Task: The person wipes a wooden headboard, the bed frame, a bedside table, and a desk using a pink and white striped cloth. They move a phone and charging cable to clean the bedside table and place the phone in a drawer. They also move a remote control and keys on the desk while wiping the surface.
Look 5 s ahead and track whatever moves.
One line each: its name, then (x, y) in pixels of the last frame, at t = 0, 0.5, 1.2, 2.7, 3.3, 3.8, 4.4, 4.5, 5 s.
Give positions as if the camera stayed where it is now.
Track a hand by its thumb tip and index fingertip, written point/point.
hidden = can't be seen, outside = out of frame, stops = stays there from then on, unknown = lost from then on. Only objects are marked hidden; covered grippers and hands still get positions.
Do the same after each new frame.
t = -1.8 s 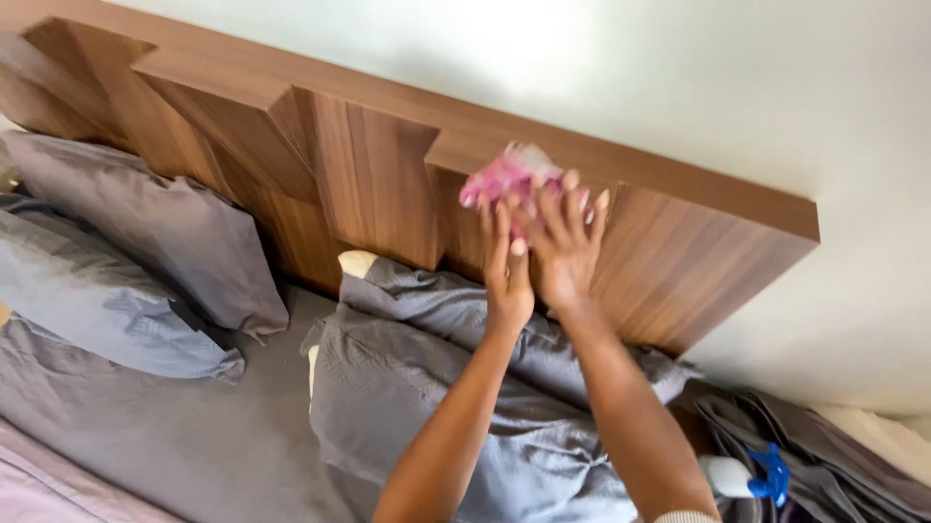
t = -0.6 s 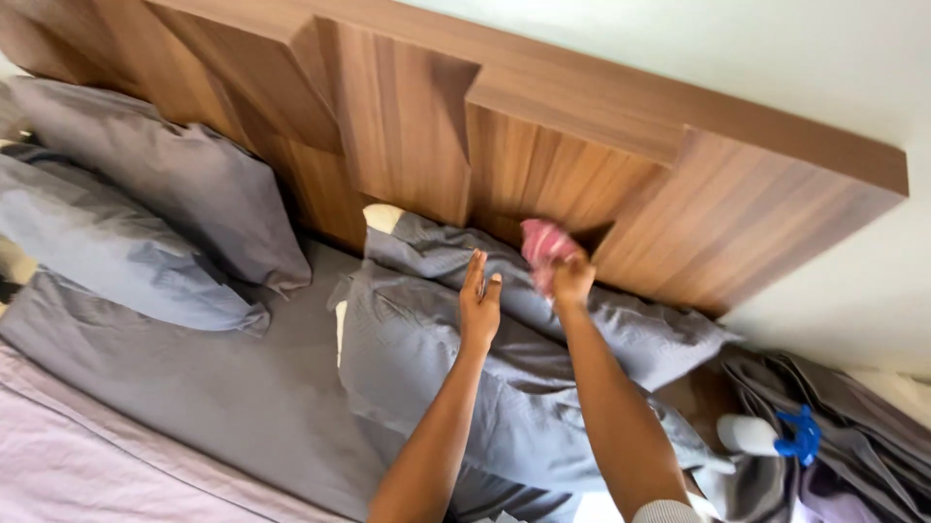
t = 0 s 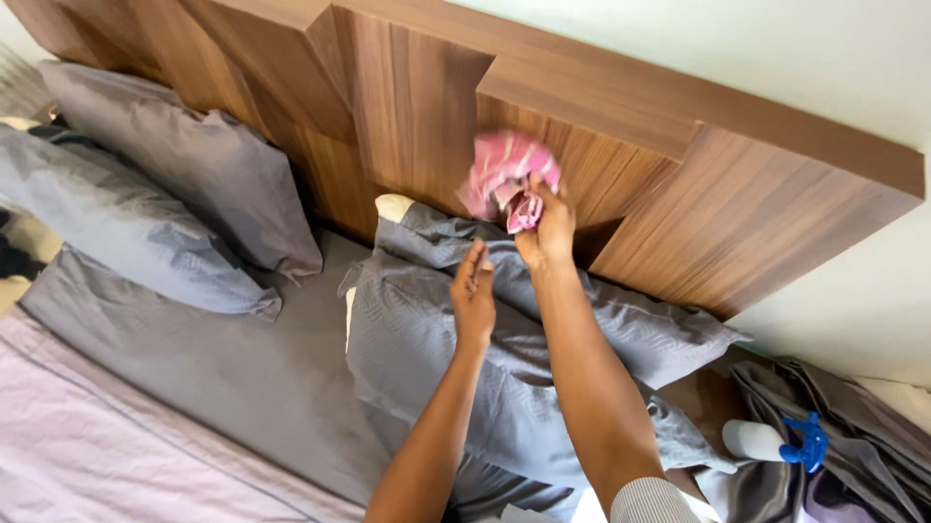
pink and white striped cloth: (508, 177) (464, 264) (625, 119) (591, 113) (617, 83) (636, 82) (576, 101) (632, 115) (672, 218)
left hand: (488, 266)/(478, 244) (462, 268)/(447, 247) (537, 239)/(523, 193) (553, 153)/(548, 100) (538, 135)/(533, 107) (541, 132)/(535, 96) (545, 138)/(541, 111) (548, 136)/(543, 101) (649, 159)/(658, 129)
right hand: (536, 180)/(538, 165) (478, 282)/(477, 267) (593, 162)/(618, 103) (594, 126)/(613, 85) (615, 92)/(622, 49) (617, 99)/(652, 48) (576, 127)/(584, 66) (622, 143)/(639, 88) (694, 261)/(664, 230)

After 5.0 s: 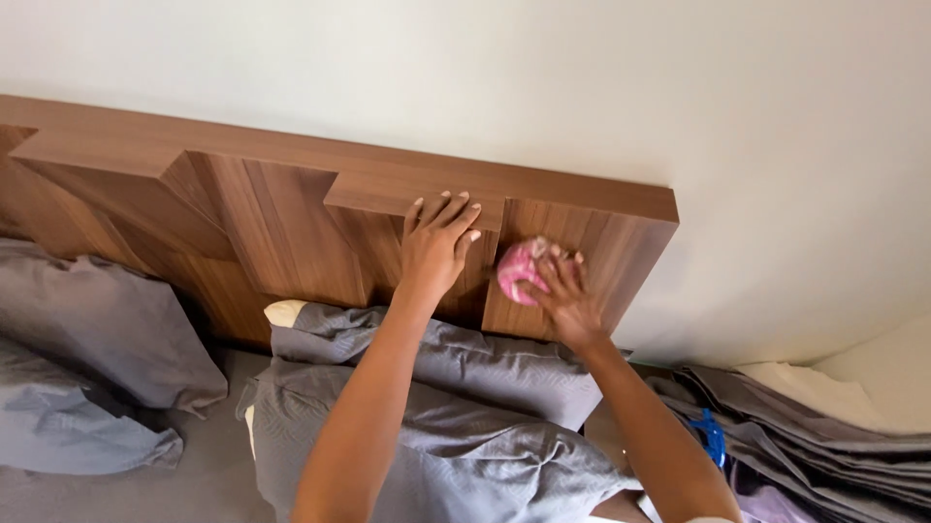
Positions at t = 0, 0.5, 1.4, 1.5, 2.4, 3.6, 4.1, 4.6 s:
pink and white striped cloth: (525, 270) (561, 294) (561, 271) (611, 233) (599, 257) (544, 265) (609, 292) (537, 306)
left hand: (475, 231)/(475, 207) (506, 242)/(497, 213) (543, 230)/(550, 190) (555, 234)/(545, 190) (569, 269)/(543, 201) (533, 251)/(547, 202) (521, 319)/(529, 278) (520, 308)/(527, 269)
right hand: (555, 301)/(520, 282) (580, 307)/(553, 302) (550, 285)/(545, 276) (582, 250)/(587, 245) (588, 278)/(579, 262) (542, 298)/(529, 272) (602, 329)/(605, 296) (546, 343)/(522, 328)

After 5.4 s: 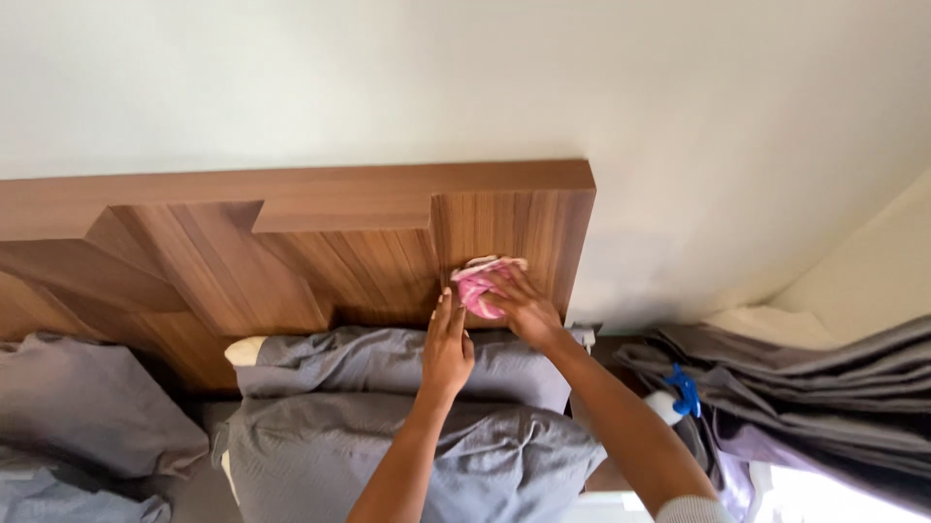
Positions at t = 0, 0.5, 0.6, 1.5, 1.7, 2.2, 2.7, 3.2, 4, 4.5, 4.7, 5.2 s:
pink and white striped cloth: (486, 285) (539, 237) (523, 208) (514, 288) (537, 279) (472, 294) (402, 482) outside outside outside outside hidden
left hand: (461, 331)/(458, 300) (470, 307)/(465, 267) (463, 302)/(460, 261) (490, 331)/(481, 293) (513, 329)/(507, 290) (472, 353)/(448, 329) (417, 501)/(375, 497) outside outside outside outside unknown
right hand: (507, 310)/(484, 297) (534, 256)/(517, 235) (531, 253)/(522, 222) (535, 315)/(512, 301) (551, 298)/(531, 285) (501, 319)/(485, 280) (427, 480)/(397, 458) outside outside outside outside unknown

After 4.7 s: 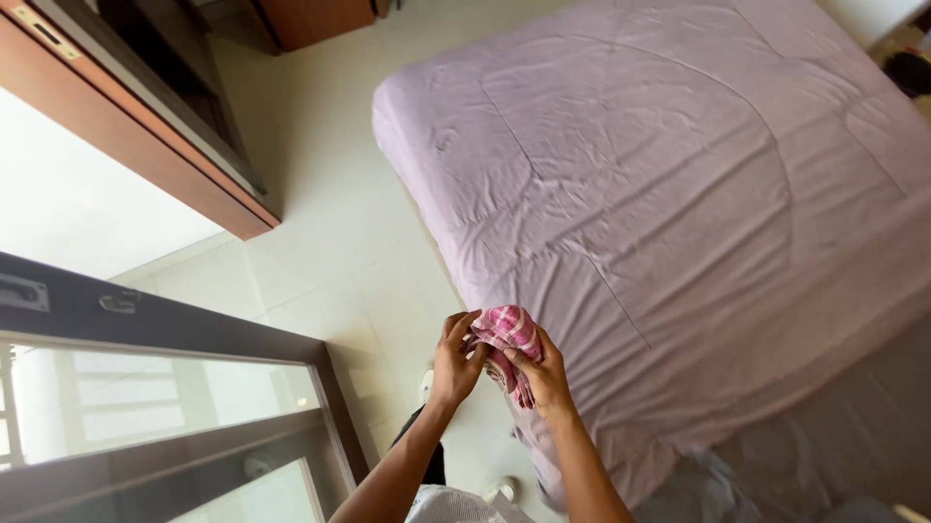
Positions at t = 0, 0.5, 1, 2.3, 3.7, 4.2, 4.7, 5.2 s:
pink and white striped cloth: (508, 340) (408, 187) (352, 77) outside outside outside outside outside
left hand: (483, 344)/(483, 313) (400, 208)/(389, 156) (330, 96)/(327, 65) outside outside outside outside outside
right hand: (508, 349)/(515, 322) (417, 186)/(417, 182) (361, 87)/(366, 87) outside outside outside outside outside

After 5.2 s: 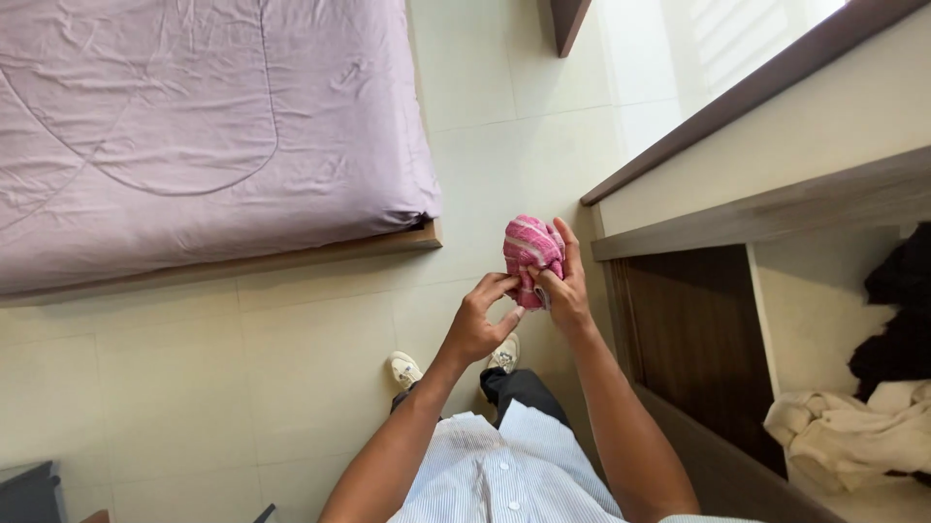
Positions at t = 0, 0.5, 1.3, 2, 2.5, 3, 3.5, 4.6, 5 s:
pink and white striped cloth: (532, 256) (541, 207) (341, 182) outside outside outside outside outside outside
left hand: (524, 315)/(521, 282) (524, 242)/(527, 201) (332, 198)/(299, 178) outside outside outside outside outside outside
right hand: (533, 269)/(556, 217) (544, 216)/(549, 177) (355, 169)/(342, 165) outside outside outside outside outside outside

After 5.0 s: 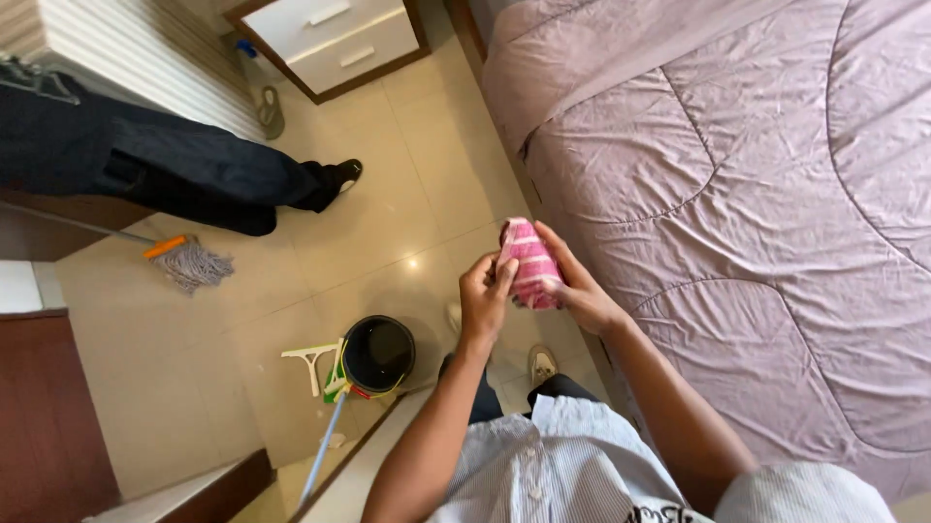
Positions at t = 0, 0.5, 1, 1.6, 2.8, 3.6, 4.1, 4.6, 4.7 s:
pink and white striped cloth: (529, 263) (453, 100) outside outside (451, 38) (463, 61) (462, 51) (470, 61) (470, 69)
left hand: (514, 263)/(517, 257) (436, 88)/(441, 91) outside outside (437, 55)/(449, 32) (450, 72)/(456, 53) (458, 55)/(461, 42) (468, 64)/(470, 53) (468, 69)/(473, 58)
right hand: (551, 286)/(537, 230) (438, 109)/(476, 85) outside outside (451, 55)/(458, 36) (463, 78)/(466, 61) (455, 62)/(468, 55) (466, 75)/(480, 68) (469, 81)/(484, 76)

